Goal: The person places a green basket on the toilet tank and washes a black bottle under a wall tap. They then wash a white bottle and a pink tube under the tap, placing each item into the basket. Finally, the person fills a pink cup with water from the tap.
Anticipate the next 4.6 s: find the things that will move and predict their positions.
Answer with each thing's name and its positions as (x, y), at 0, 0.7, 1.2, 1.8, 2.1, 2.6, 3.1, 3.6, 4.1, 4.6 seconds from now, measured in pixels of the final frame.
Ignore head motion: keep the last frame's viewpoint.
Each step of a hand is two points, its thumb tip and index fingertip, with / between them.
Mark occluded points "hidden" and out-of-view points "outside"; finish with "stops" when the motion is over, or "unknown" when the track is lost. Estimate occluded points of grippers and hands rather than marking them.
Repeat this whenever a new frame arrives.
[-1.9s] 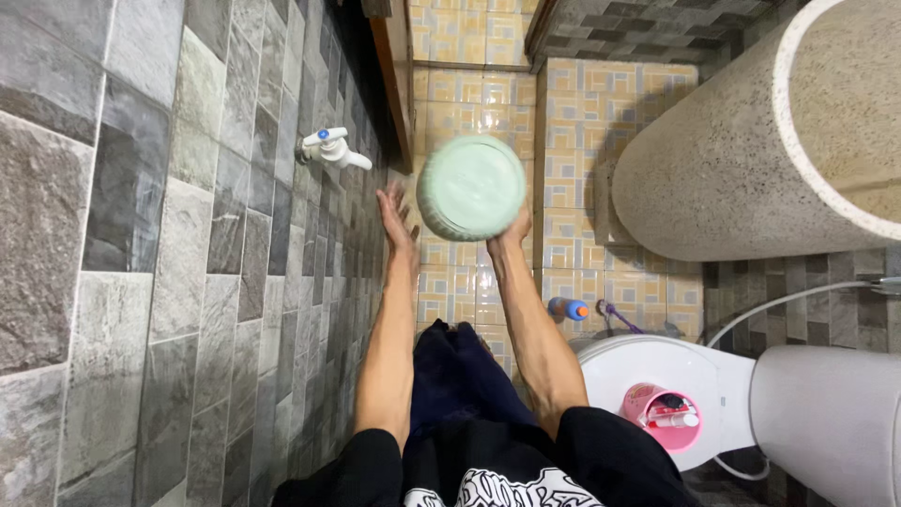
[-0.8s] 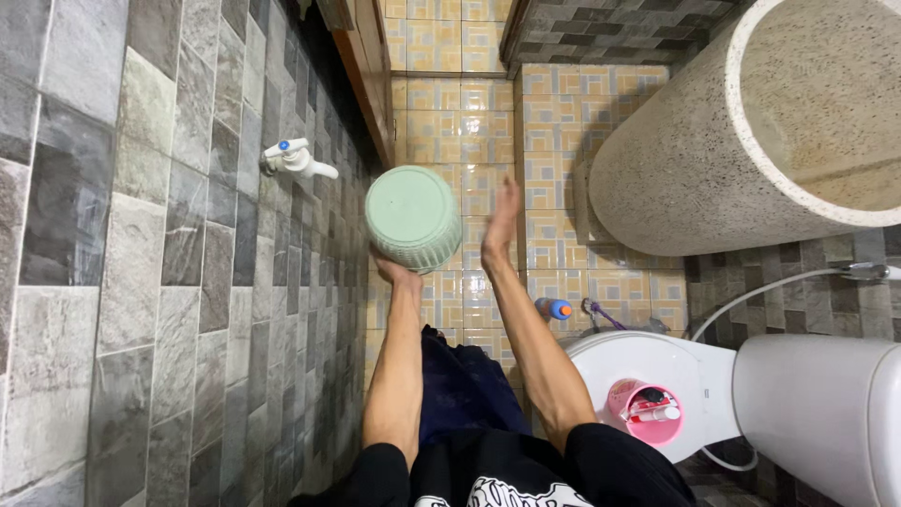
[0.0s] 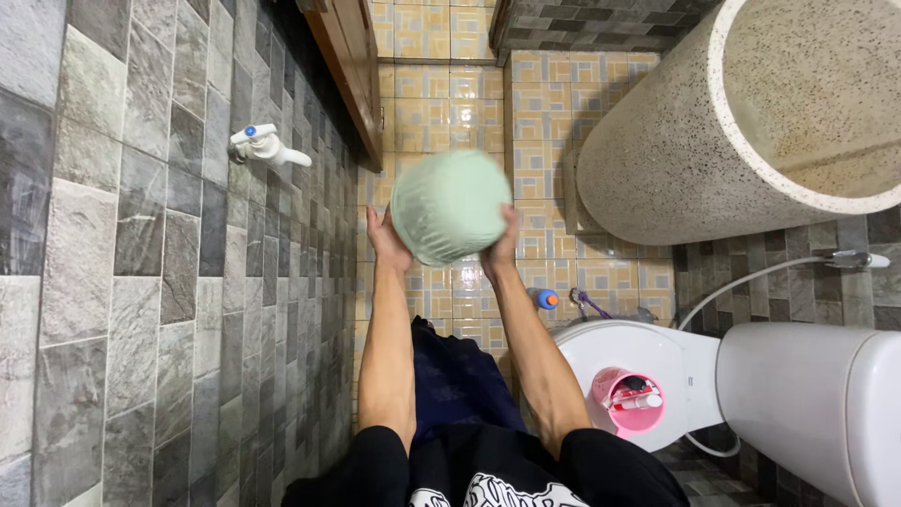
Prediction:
green plastic basket: (450, 207) (462, 222) (474, 231) (510, 252) (529, 258) (614, 265) (539, 196) (628, 247) (733, 284) (832, 289)
left hand: (366, 205)/(402, 193) (397, 210)/(422, 207) (391, 220)/(414, 216) (462, 215)/(471, 219) (500, 207)/(515, 216) (571, 202)/(596, 219) (526, 170)/(536, 171) (603, 199)/(613, 203) (746, 232)/(742, 246) (848, 240)/(866, 232)
right hand: (508, 207)/(490, 193) (506, 219)/(507, 193) (539, 240)/(518, 224) (564, 258)/(557, 236) (594, 253)/(578, 248) (647, 271)/(624, 254) (731, 231)/(705, 204) (653, 280)/(630, 258) (755, 324)/(737, 306) (884, 334)/(862, 327)

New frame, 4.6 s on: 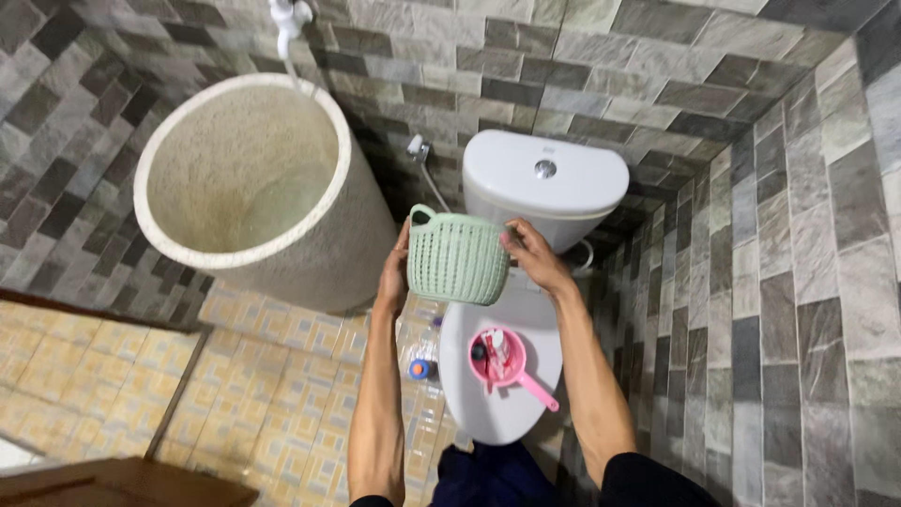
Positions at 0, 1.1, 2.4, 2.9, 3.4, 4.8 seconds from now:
green plastic basket: (456, 258) (504, 172) (553, 137) stops
black bottle: (479, 351) (479, 351) (479, 351) (479, 351) (507, 321) (480, 385)
left hand: (406, 250)/(413, 217) (492, 206)/(469, 187) (489, 306)/(487, 296) (497, 337)/(490, 328) (505, 334)/(488, 322) (500, 384)/(483, 385)
right hand: (502, 239)/(501, 238) (500, 219)/(502, 207) (498, 308)/(497, 304) (509, 338)/(510, 333) (507, 345)/(513, 325) (494, 353)/(489, 357)

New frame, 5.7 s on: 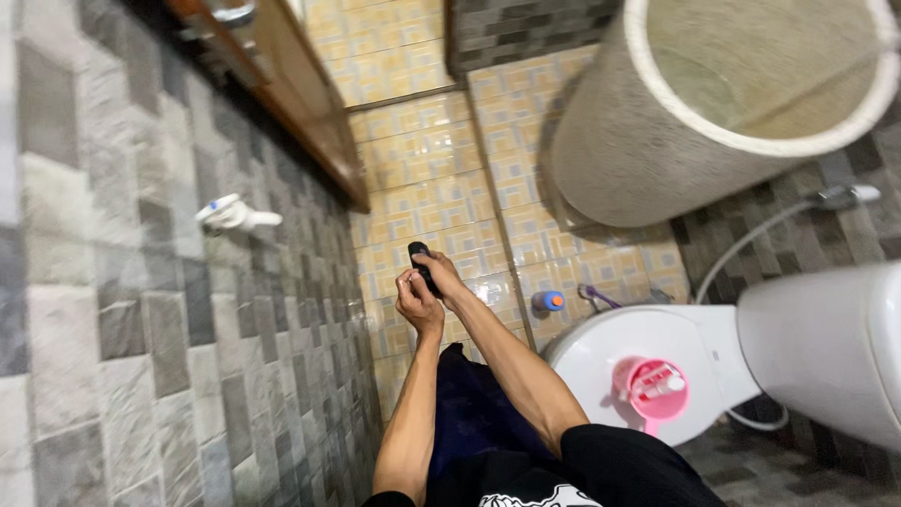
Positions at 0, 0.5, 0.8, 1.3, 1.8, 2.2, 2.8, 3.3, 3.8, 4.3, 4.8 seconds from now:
black bottle: (424, 266) (380, 247) (361, 233) hidden hidden hidden (349, 214) (340, 208) (358, 224) (362, 232) (352, 215)
white tap handle with blue dot: (215, 207) (215, 207) (215, 207) (232, 190) (236, 192) (232, 186) (244, 185) stops
left hand: (414, 273)/(415, 270) (361, 248)/(363, 250) (312, 220)/(297, 221) (282, 175)/(272, 175) (282, 175)/(275, 176) (277, 170)/(272, 169) (278, 170)/(271, 173) (298, 224)/(279, 227) (329, 189)/(343, 189) (323, 191)/(325, 181) (334, 201)/(336, 196)
right hand: (416, 255)/(416, 257) (369, 237)/(369, 245) (350, 222)/(348, 231) (322, 206)/(308, 210) (321, 203)/(306, 208) (326, 204)/(310, 206) (333, 190)/(334, 206) (328, 189)/(330, 206) (340, 224)/(340, 209) (334, 215)/(330, 213) (336, 204)/(333, 206)

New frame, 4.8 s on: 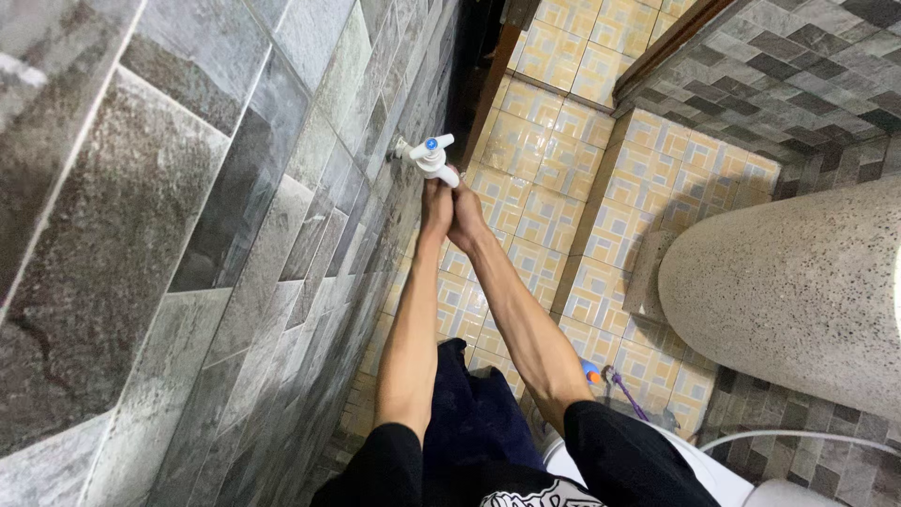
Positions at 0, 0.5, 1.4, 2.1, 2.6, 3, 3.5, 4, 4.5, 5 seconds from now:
black bottle: (458, 193) (460, 171) (455, 179) (462, 192) (435, 187) (436, 190) (458, 190) (448, 210) (446, 198) (444, 186)
left hand: (449, 168)/(451, 162) (432, 181)/(440, 168) (455, 178)/(447, 165) (451, 158)/(453, 161) (425, 166)/(445, 155) (417, 161)/(437, 148) (441, 163)/(432, 148) (440, 167)/(436, 165) (448, 179)/(435, 163) (451, 163)/(448, 158)
right hand: (452, 174)/(444, 172) (429, 190)/(429, 180) (471, 161)/(451, 170) (458, 202)/(466, 191) (435, 196)/(437, 167) (439, 183)/(442, 152) (452, 158)/(436, 146) (445, 174)/(436, 160) (443, 154)/(430, 155) (458, 182)/(457, 182)

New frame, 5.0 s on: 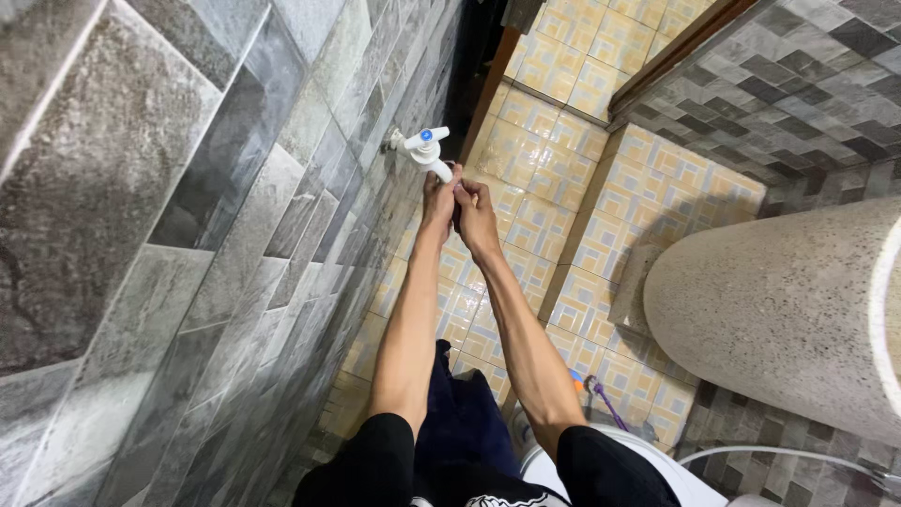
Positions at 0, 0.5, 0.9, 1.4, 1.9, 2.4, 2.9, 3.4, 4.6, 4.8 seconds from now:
black bottle: (445, 191) (444, 180) (448, 187) (454, 195) (460, 204) (473, 246) (495, 274) (517, 282) outside outside
white tap handle with blue dot: (427, 137) (427, 137) (427, 137) (438, 138) (447, 143) (447, 142) (447, 142) (447, 142) hidden hidden
left hand: (454, 168)/(451, 163) (441, 193)/(429, 173) (459, 167)/(446, 148) (455, 150)/(446, 121) (460, 128)/(449, 138) (457, 222)/(446, 219) (464, 235)/(486, 242) (480, 243)/(506, 257) (661, 416)/(636, 424) (691, 418)/(668, 411)
right hand: (460, 187)/(459, 187) (447, 163)/(434, 161) (458, 161)/(443, 167) (449, 153)/(426, 148) (448, 201)/(442, 203) (469, 246)/(476, 237) (511, 269)/(516, 254) (530, 273)/(530, 267) (732, 505)/outside outside

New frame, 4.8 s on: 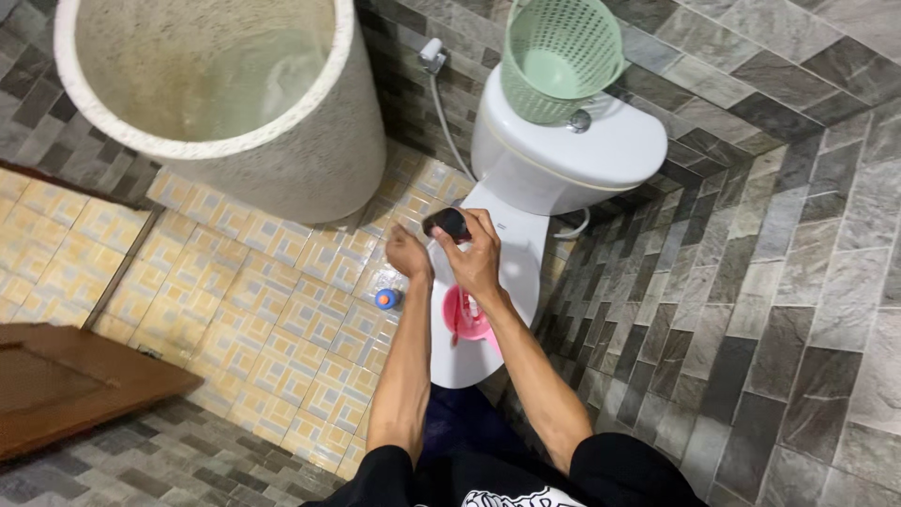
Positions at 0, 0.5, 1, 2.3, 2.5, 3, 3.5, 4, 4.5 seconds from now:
black bottle: (448, 224) (620, 77) (703, 37) (688, 58) (683, 66) (671, 70) stops
left hand: (402, 219)/(404, 232) (537, 138)/(515, 114) (634, 84)/(633, 69) (669, 80)/(650, 67) (652, 95)/(638, 81) (563, 193)/(557, 187) (502, 274)/(496, 265) (501, 284)/(493, 284) (500, 293)/(488, 287)
right hand: (436, 229)/(452, 208) (581, 110)/(615, 93) (652, 60)/(682, 52) (635, 91)/(646, 78) (638, 102)/(651, 80) (564, 198)/(567, 181) (502, 281)/(503, 265) (499, 291)/(498, 279) (497, 297)/(500, 277)

